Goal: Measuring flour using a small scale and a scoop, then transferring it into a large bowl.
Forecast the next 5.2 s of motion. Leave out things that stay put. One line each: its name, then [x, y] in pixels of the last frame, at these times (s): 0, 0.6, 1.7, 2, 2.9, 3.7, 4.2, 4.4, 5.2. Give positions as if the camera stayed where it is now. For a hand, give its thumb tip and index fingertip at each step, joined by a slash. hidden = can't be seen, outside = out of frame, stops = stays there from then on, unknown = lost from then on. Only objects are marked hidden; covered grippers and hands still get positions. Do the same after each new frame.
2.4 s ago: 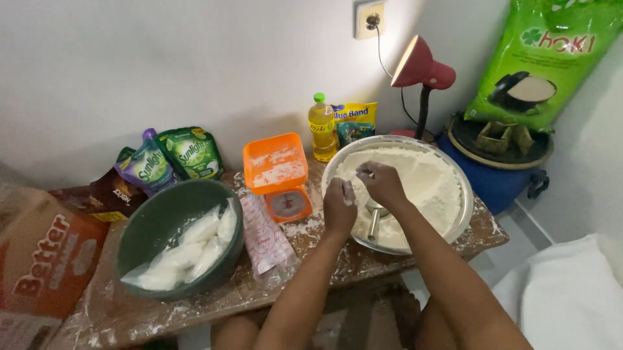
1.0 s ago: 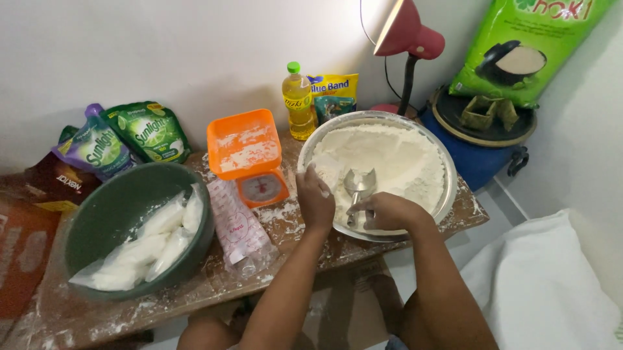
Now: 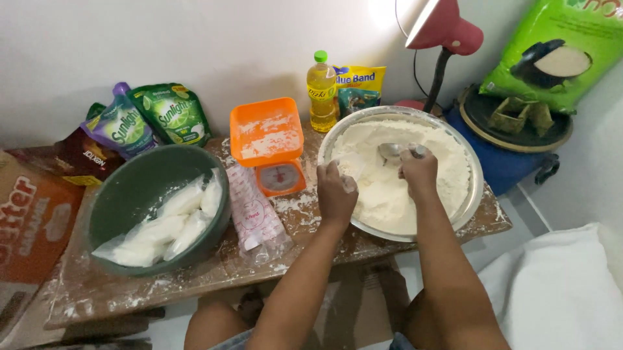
metal flour scoop: [396, 153] [405, 158] [397, 172] [398, 173] [397, 167] [411, 163] [396, 155] [379, 156] [394, 171]
right hand: [404, 152]/[408, 150] [424, 145]/[429, 158] [406, 173]/[403, 166] [406, 167]/[404, 165] [407, 165]/[404, 162] [443, 154]/[434, 156] [426, 145]/[420, 146] [392, 151]/[394, 152] [394, 174]/[391, 164]

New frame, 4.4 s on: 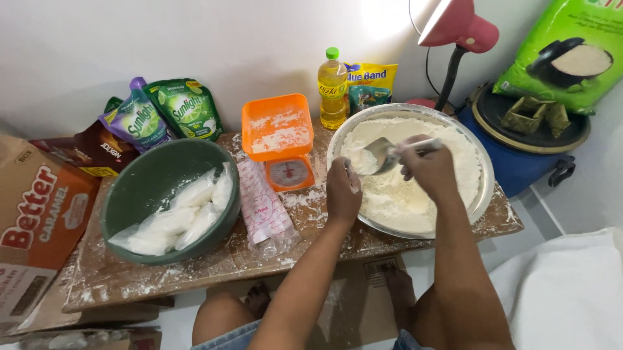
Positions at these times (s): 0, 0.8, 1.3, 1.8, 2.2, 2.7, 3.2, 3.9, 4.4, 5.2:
metal flour scoop: [387, 154] [402, 169] [378, 194] [393, 205] stops
small clear plastic bag for flour: [360, 162] [355, 161] [356, 158] [362, 155] [369, 157] [371, 157] [378, 164] [380, 162] [378, 165] [315, 115]
left hand: [350, 171]/[348, 164] [346, 175]/[347, 162] [344, 169]/[347, 159] [348, 168]/[350, 156] [350, 152]/[356, 140] [356, 159]/[348, 159] [356, 149]/[360, 156] [362, 156]/[360, 154] [360, 154]/[359, 153] [294, 92]/[290, 98]
right hand: [402, 148]/[403, 149] [403, 172]/[400, 161] [377, 205]/[374, 200] [373, 139]/[372, 135] [386, 146]/[388, 144] [381, 147]/[382, 148] [395, 150]/[392, 152] [396, 153]/[396, 146] [394, 144]/[394, 146] [336, 77]/[340, 81]

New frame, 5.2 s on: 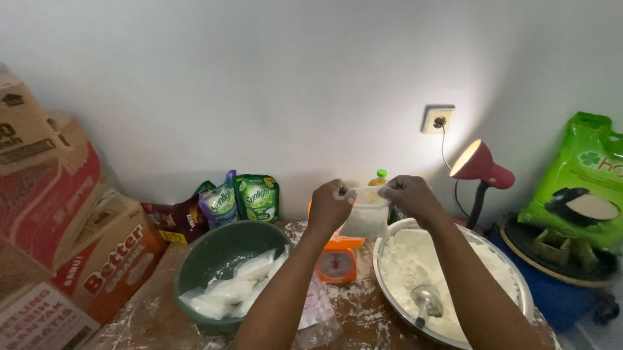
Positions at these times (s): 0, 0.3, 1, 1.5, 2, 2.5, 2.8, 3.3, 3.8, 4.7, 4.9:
small clear plastic bag for flour: [364, 213] [340, 196] [342, 224] [337, 226] stops
left hand: [353, 195]/[348, 199] [327, 182]/[325, 187] [326, 219]/[324, 220] [308, 244]/[306, 239] [301, 257]/[304, 257] [304, 260]/[304, 258] [303, 260]/[302, 261] [300, 260]/[301, 261] [299, 263]/[301, 263] stops
right hand: [383, 190]/[385, 193] [352, 179]/[353, 179] [356, 217]/[356, 212] [378, 229]/[378, 219] [373, 262]/[370, 259] stops

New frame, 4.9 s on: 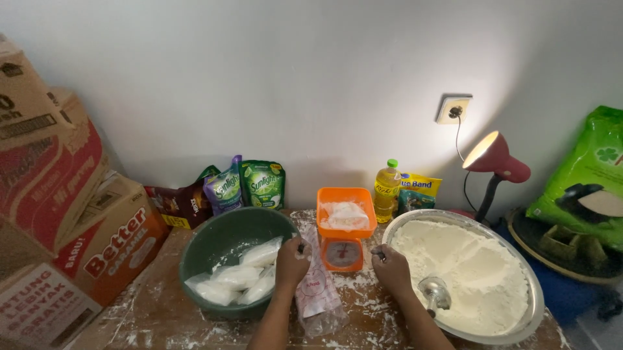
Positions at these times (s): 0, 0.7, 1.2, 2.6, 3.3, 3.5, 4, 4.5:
small clear plastic bag for flour: [346, 216] [346, 216] [348, 213] [419, 235] [422, 263] [421, 264] [416, 258] [406, 251]
left hand: [305, 254]/[307, 251] [323, 237]/[314, 228] [337, 215]/[336, 216] [411, 230]/[400, 214] [414, 243]/[412, 251] [410, 248]/[409, 256] [399, 243]/[399, 245] [392, 240]/[393, 241]
right hand: [377, 256]/[373, 253] [369, 233]/[377, 218] [362, 209]/[359, 204] [425, 211]/[425, 216] [425, 256]/[432, 254] [429, 262]/[431, 262] [431, 261]/[430, 254] [433, 307]/[417, 297]

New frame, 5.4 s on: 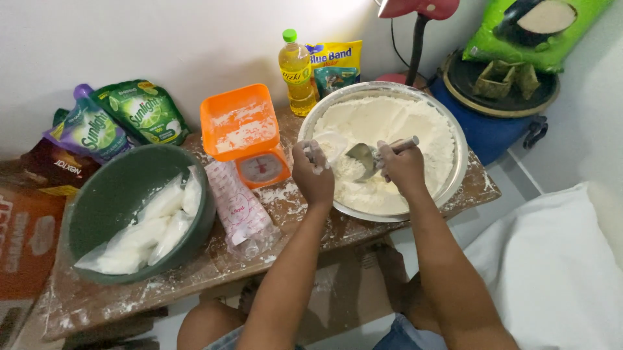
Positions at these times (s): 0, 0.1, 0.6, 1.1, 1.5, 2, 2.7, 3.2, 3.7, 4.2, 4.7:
metal flour scoop: [370, 159] [370, 160] [398, 148] [383, 142] [356, 142] [352, 139] [371, 166] [365, 190] stops
small clear plastic bag for flour: [330, 149] [330, 149] [333, 153] [345, 151] [342, 153] [335, 153] [331, 147] [334, 146] [337, 146] [337, 148] [348, 156]
left hand: [313, 144]/[310, 147] [314, 147]/[308, 153] [318, 146]/[312, 146] [333, 147]/[334, 146] [332, 148]/[333, 146] [323, 146]/[324, 146] [313, 147]/[315, 148] [315, 147]/[318, 148] [316, 143]/[310, 142] [320, 137]/[314, 137] [325, 148]/[325, 148]
right hand: [384, 147]/[382, 158] [382, 146]/[382, 158] [422, 133]/[419, 147] [410, 127]/[405, 143] [356, 139]/[368, 144] [358, 138]/[364, 138] [373, 177]/[372, 166] [357, 159]/[354, 151] [350, 133]/[350, 132] [348, 133]/[348, 131] [367, 132]/[371, 131]

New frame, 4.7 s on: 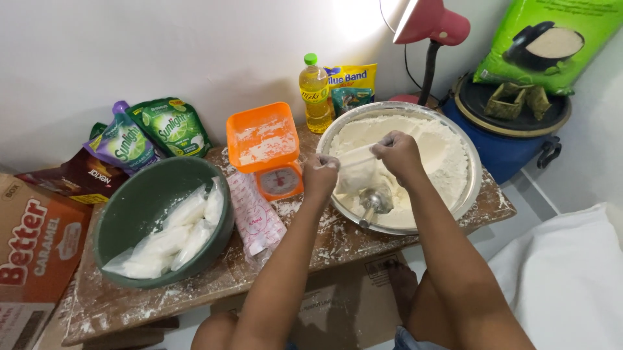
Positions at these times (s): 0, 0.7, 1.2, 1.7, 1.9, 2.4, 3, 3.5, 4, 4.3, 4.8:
small clear plastic bag for flour: [357, 171] [362, 173] [357, 173] [358, 174] [357, 174] [359, 171] [329, 147] [266, 122] [262, 124] [266, 140] [265, 148]
left hand: [335, 163]/[335, 163] [348, 171]/[340, 169] [336, 163]/[332, 159] [342, 166]/[336, 160] [335, 160]/[332, 159] [333, 154]/[333, 160] [301, 131]/[301, 133] [231, 99]/[235, 100] [232, 118]/[234, 124] [240, 141]/[240, 142] [241, 165]/[239, 161]
right hand: [376, 149]/[379, 148] [375, 158]/[380, 157] [374, 158]/[379, 158] [375, 158]/[381, 158] [373, 159]/[379, 159] [376, 154]/[381, 154] [347, 117]/[354, 115] [281, 89]/[289, 85] [275, 106]/[283, 102] [282, 130]/[290, 127] [290, 148]/[298, 142]

